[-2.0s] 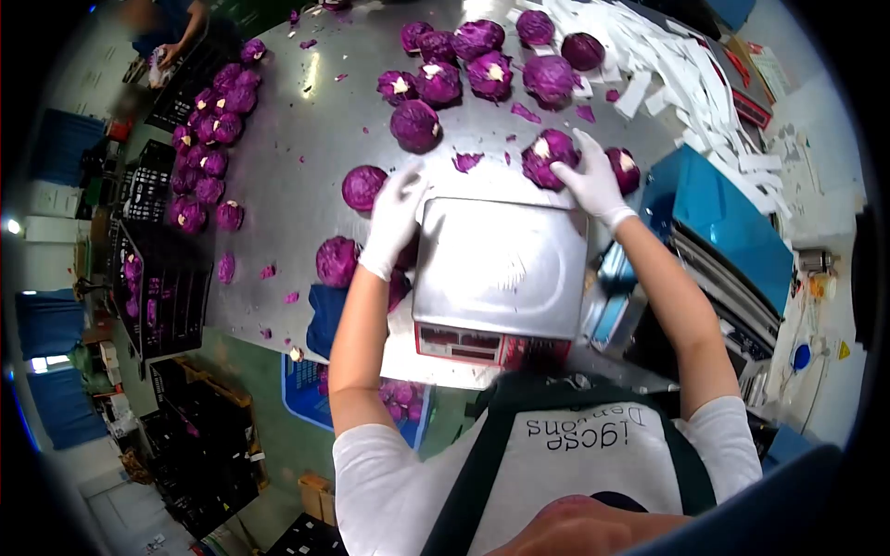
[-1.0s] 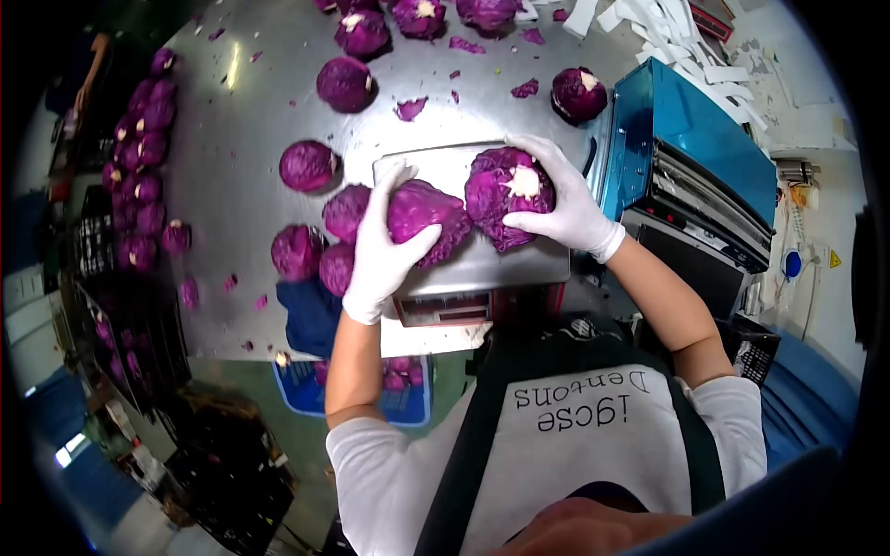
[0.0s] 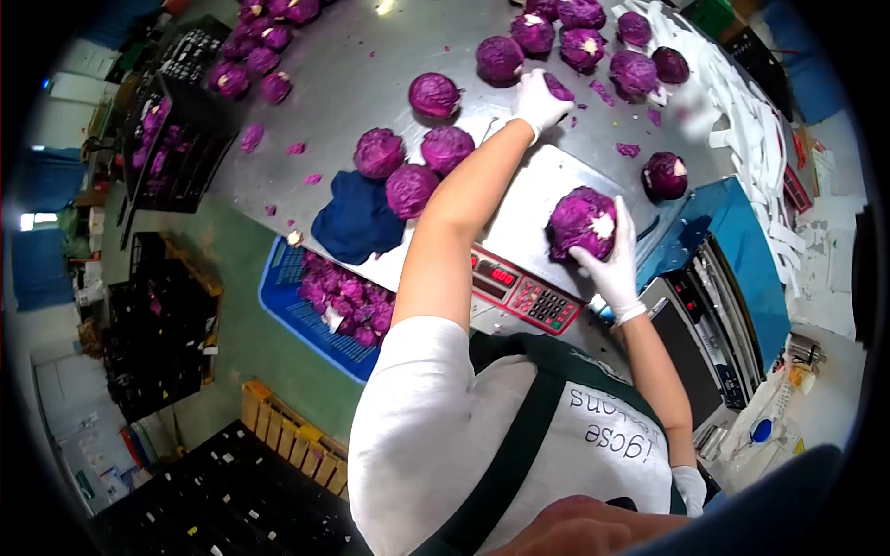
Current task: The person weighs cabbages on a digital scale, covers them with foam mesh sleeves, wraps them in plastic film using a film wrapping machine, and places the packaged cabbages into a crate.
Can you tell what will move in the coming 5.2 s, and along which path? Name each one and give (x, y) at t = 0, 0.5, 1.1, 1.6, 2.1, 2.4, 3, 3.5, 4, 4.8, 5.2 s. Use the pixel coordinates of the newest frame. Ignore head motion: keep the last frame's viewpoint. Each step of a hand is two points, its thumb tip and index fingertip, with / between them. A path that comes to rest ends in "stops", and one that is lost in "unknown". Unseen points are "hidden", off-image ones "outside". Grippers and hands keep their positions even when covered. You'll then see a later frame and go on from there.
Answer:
large red cabbage with white stem: (581, 225) (584, 222) (627, 236) (645, 265) (636, 264) (624, 262) (588, 256) stops
small pointed red cabbage: (553, 90) (545, 113) stops
round dark red cabbage: (378, 153) (378, 153) (473, 182) (531, 223) (531, 223) (531, 223) (537, 220) (528, 219) stops
white foam mesh sleeve: hidden hidden hidden hidden hidden hidden hidden hidden (790, 348) (532, 395) (501, 392)
left hand: (571, 105)/(542, 78) (412, 114)/(382, 95) (474, 183)/(459, 145) (524, 198)/(509, 173) (490, 194)/(478, 167) (519, 205)/(504, 170) (539, 226)/(515, 191) (553, 225)/(533, 194) (677, 277)/(675, 275) (601, 361)/(602, 329) (604, 354)/(593, 346)
right hand: (575, 251)/(621, 200) (575, 247)/(619, 198) (655, 245)/(639, 223) (669, 279)/(667, 246) (661, 278)/(660, 241) (638, 280)/(654, 237) (661, 264)/(670, 215) (750, 202)/(759, 182) (788, 356)/(796, 353) (599, 335)/(601, 325) (619, 334)/(621, 323)

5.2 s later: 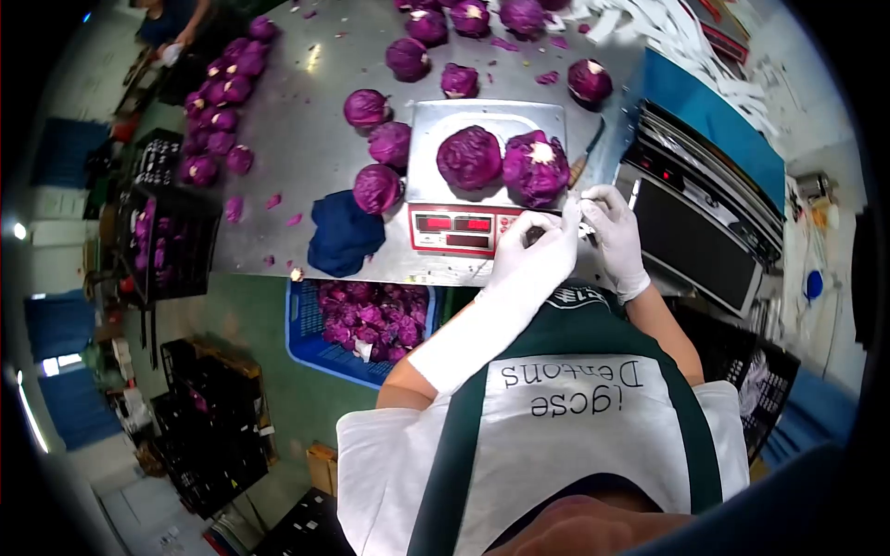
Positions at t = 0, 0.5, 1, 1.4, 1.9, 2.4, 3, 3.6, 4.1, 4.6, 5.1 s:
large red cabbage with white stem: (535, 168) (535, 168) (535, 168) (535, 168) (535, 168) (535, 168) (531, 174) (561, 259) (541, 183) (524, 127) (522, 137)
round dark red cabbage: (469, 158) (469, 158) (469, 158) (469, 158) (469, 158) (469, 158) (469, 169) (494, 277) (470, 200) (466, 130) (469, 141)
white foam mesh sleeve: (501, 309) (552, 305) (609, 220) (599, 250) (602, 248) (564, 217) (499, 179) (528, 271) (506, 185) (495, 142) (496, 149)
left hand: (579, 226)/(565, 225) (556, 220)/(564, 219) (581, 251)/(602, 260) (554, 217)/(584, 221) (565, 274)/(588, 259) (530, 202)/(547, 186) (444, 152)/(452, 149) (475, 248)/(496, 243) (471, 226)/(475, 209) (441, 173)/(443, 174) (473, 122)/(449, 110)
right hand: (586, 206)/(584, 196) (603, 243)/(566, 242) (631, 206)/(610, 199) (600, 256)/(578, 240) (667, 192)/(652, 185) (625, 194)/(630, 196) (560, 158)/(550, 152) (577, 222)/(559, 223) (561, 206)/(547, 204) (572, 140)/(571, 135) (510, 103)/(510, 105)

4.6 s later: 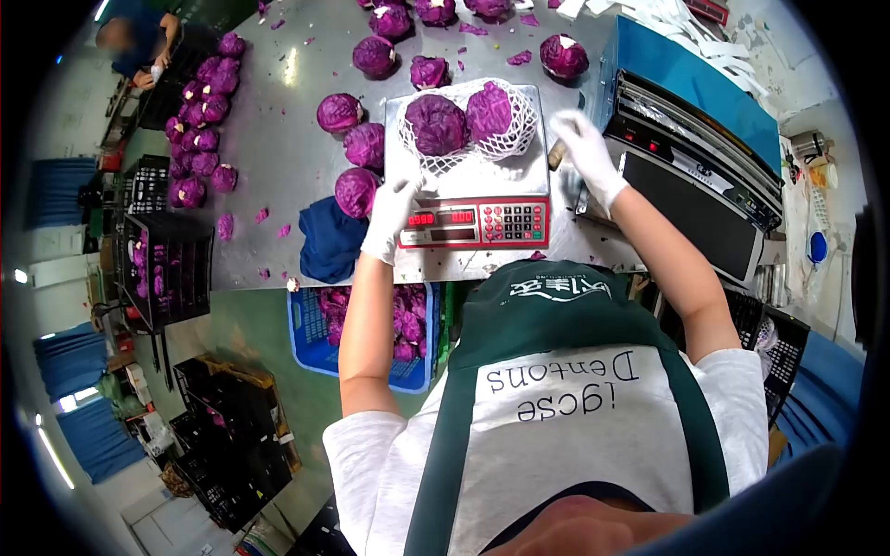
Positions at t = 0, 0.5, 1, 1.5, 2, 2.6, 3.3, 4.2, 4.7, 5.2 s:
large red cabbage with white stem: (494, 114) (493, 124) (493, 125) (496, 124) (496, 129) (496, 131) (501, 175) (725, 93) (718, 100) (718, 100)
round dark red cabbage: (435, 124) (440, 135) (439, 135) (438, 137) (441, 141) (442, 146) (434, 170) (716, 53) (711, 62) (711, 62)
white foam mesh sleeve: (467, 132) (470, 139) (467, 133) (465, 129) (467, 131) (470, 132) (467, 176) (723, 75) (715, 85) (715, 85)
left hand: (414, 172)/(418, 171) (441, 115)/(417, 105) (420, 96)/(414, 95) (400, 104)/(409, 94) (415, 118)/(419, 119) (435, 142)/(427, 131) (417, 151)/(418, 140) (719, 27)/(722, 37) (690, 51)/(686, 43) (664, 111)/(671, 117)
right hand: (545, 121)/(544, 116) (477, 91)/(478, 93) (488, 116)/(492, 90) (520, 82)/(509, 81) (516, 92)/(507, 94) (507, 110)/(508, 110) (504, 186)/(505, 146) (747, 99)/(757, 113) (770, 148)/(766, 138) (763, 182)/(759, 179)

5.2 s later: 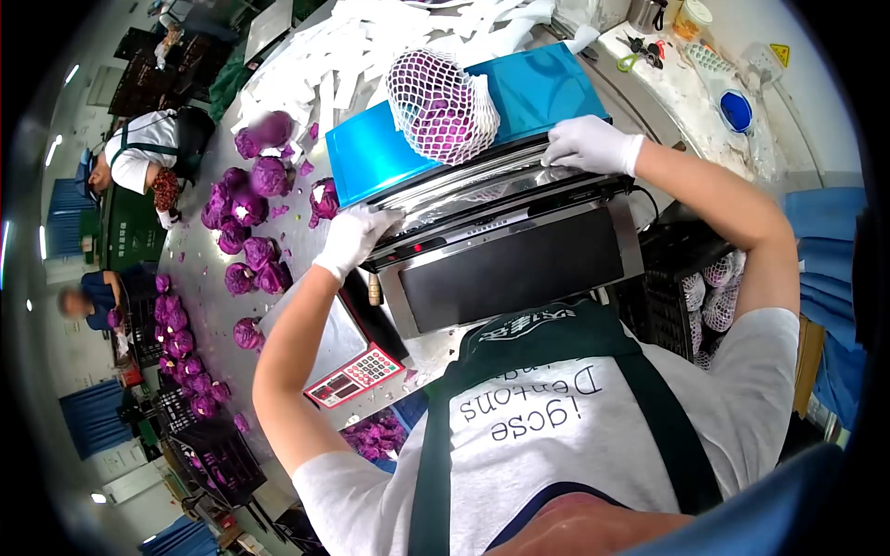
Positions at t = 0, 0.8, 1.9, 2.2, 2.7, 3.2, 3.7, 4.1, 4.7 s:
large red cabbage with white stem: (448, 126) (448, 126) (502, 296) (488, 315) (489, 318) (518, 299) (502, 317) (514, 441) (567, 435)
round dark red cabbage: (424, 82) (424, 82) (499, 350) (490, 358) (484, 382) (528, 360) (507, 395) (453, 456) (532, 414)
white foam mesh sleeve: (441, 107) (441, 107) (500, 314) (489, 329) (485, 349) (524, 328) (506, 351) (482, 447) (551, 427)
clear plastic wrapping film: (476, 196) (430, 122) (499, 277) (503, 297) (494, 329) (518, 320) (547, 339) (487, 422) (544, 406)
left hand: (385, 224)/(400, 217) (346, 89)/(356, 69) (463, 352)/(482, 362) (416, 355)/(455, 371) (359, 351)/(378, 363) (481, 335)/(493, 338) (541, 383)/(557, 365) (471, 443)/(502, 410) (529, 440)/(546, 401)
right hand: (560, 166)/(554, 167) (474, 33)/(453, 19) (545, 323)/(530, 342) (571, 336)/(542, 352) (619, 304)/(600, 308) (573, 313)/(562, 317) (639, 345)/(625, 345) (434, 434)/(433, 424) (559, 388)/(547, 382)

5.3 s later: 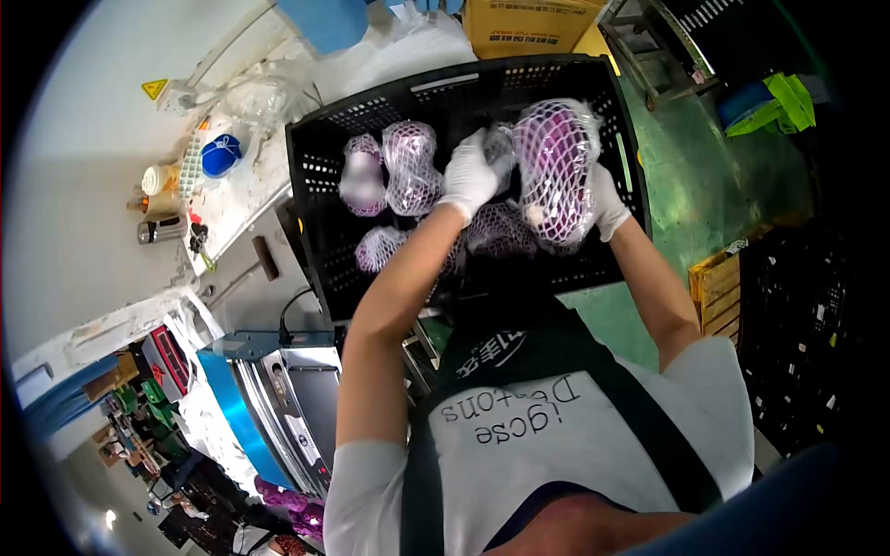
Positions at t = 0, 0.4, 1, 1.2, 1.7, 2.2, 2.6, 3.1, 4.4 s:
large red cabbage with white stem: (559, 206) (546, 164) hidden hidden hidden hidden hidden hidden hidden
small pointed red cabbage: (355, 524) (355, 524) (355, 524) (355, 524) (355, 524) (355, 538) (383, 548) (387, 542) (389, 541)
round dark red cabbage: (556, 136) (541, 115) hidden hidden hidden hidden hidden hidden hidden
round red cabbage: (342, 518) (342, 518) (342, 518) (342, 518) (342, 518) (332, 523) (366, 535) (381, 529) (381, 529)
white foam mesh sleeve: (558, 172) (544, 139) hidden hidden hidden hidden hidden hidden hidden
clear plastic wrapping film: (558, 172) (544, 139) hidden hidden hidden hidden hidden hidden hidden
mesh-wrapped cabbage pack: (496, 150) (461, 136) hidden hidden hidden hidden hidden hidden hidden
left hand: (506, 162)/(478, 134) (482, 141)/(433, 108) (337, 465)/(321, 447) (344, 520)/(335, 513) (359, 545)/(364, 550) (350, 539)/(356, 540) (381, 548)/(377, 555) (388, 549)/(384, 548) outside
right hand: (572, 155)/(556, 154) (576, 120)/(559, 130) (354, 236)/(357, 203) (243, 399)/(227, 384) (334, 533)/(321, 532) (330, 533)/(328, 521) (369, 549)/(345, 531) (299, 496)/(295, 494) outside

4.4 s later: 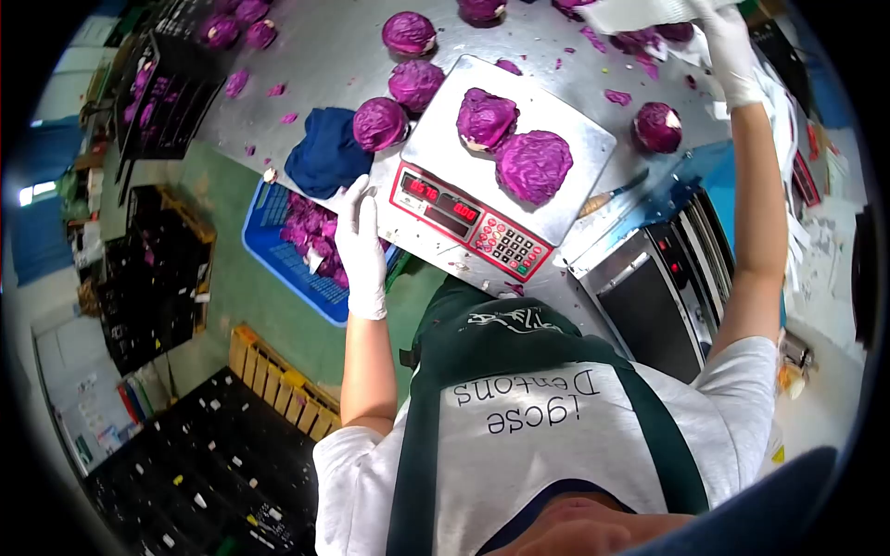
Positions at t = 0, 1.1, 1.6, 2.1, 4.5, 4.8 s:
small pointed red cabbage: (487, 120) (487, 120) (487, 120) (487, 120) (485, 163) (482, 188)
round red cabbage: (534, 165) (534, 165) (534, 165) (534, 165) (542, 188) (537, 206)
white foam mesh sleeve: (642, 14) (592, 346) (627, 259) (540, 300) (507, 163) (507, 182)
left hand: (371, 199)/(368, 180) (542, 272)/(550, 224) (519, 249)/(533, 250) (512, 285)/(534, 308) (440, 170)/(454, 160) (437, 195)/(454, 191)
right hand: (704, 10)/outside (540, 252)/(543, 247) (541, 300)/(547, 273) (643, 274)/(629, 261) (556, 226)/(547, 218) (570, 235)/(565, 220)

